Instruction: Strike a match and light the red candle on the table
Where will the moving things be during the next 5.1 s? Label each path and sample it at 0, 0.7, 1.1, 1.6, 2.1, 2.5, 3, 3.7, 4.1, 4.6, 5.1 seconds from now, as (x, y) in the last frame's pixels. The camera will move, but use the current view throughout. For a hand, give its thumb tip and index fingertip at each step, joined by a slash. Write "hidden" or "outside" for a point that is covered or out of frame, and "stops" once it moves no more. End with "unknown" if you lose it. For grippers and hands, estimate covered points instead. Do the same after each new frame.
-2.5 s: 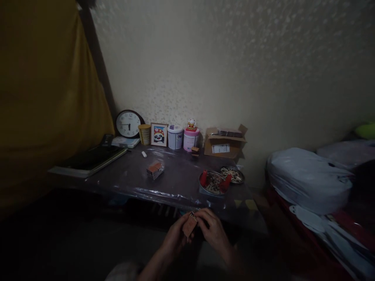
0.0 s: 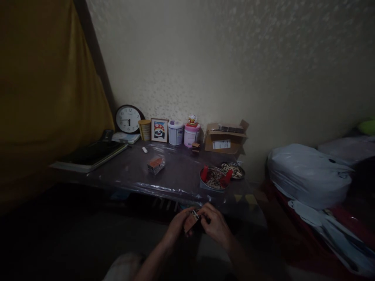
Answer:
small brown matchbox: (192, 221) (189, 214) (186, 216) (185, 218) (192, 212) (193, 210) stops
wooden matchstick: (198, 215) (199, 206) (200, 208) (200, 207) (204, 204) (205, 203) (204, 205) (204, 205) (205, 204) stops
left hand: (190, 211)/(195, 208) (188, 207)/(191, 203) (187, 206)/(187, 209) (187, 206)/(189, 209) (190, 208)/(193, 203) (191, 209)/(192, 203) (189, 206)/(190, 202) stops
right hand: (204, 217)/(198, 218) (200, 208)/(199, 209) (197, 211)/(199, 212) (198, 210)/(199, 207) (204, 204)/(204, 203) (207, 202)/(207, 203) (206, 203)/(205, 205) (206, 203)/(206, 206) (206, 202)/(206, 204) (208, 201)/(207, 204) (208, 199)/(207, 202)

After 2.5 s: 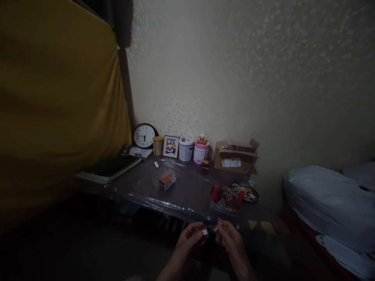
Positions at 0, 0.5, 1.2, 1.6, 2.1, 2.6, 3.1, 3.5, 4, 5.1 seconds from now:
wooden matchstick: (216, 227) (215, 229) (215, 229) (216, 228) (216, 226) (216, 225) (217, 225) (216, 225) (220, 223) (225, 226)
right hand: (218, 226)/(218, 227) (217, 226)/(216, 229) (217, 226)/(217, 230) (217, 225)/(217, 228) (220, 224)/(218, 228) (220, 223)/(218, 226) (221, 224)/(220, 227) (220, 224)/(219, 227) (226, 224)/(224, 223) (230, 230)/(225, 227)

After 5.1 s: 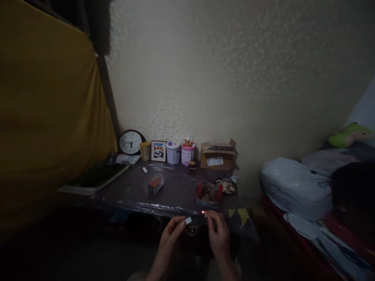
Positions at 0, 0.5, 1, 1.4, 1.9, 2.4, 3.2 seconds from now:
small brown matchbox: (187, 222) (164, 234) stops
wooden matchstick: (205, 214) (217, 199) (217, 195) (214, 193) (209, 188) (204, 182) (203, 182)
left hand: (184, 222)/(186, 219) (162, 235)/(164, 232) (161, 237)/(163, 234) (162, 236)/(164, 234) (161, 236)/(163, 234) stops
right hand: (208, 216)/(205, 214) (223, 202)/(221, 202) (222, 198)/(220, 200) (217, 196)/(217, 196) (212, 192)/(212, 192) (209, 185)/(208, 186) (207, 183)/(206, 184)

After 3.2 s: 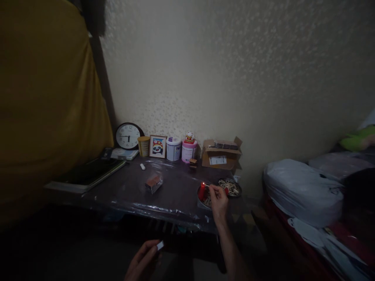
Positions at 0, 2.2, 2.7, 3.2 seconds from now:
small brown matchbox: (159, 247) hidden hidden (183, 242)
wooden matchstick: (207, 186) (245, 196) (240, 188) hidden
right hand: (211, 187)/(210, 188) (249, 194)/(250, 198) (242, 185)/(241, 188) (196, 228)/(193, 232)

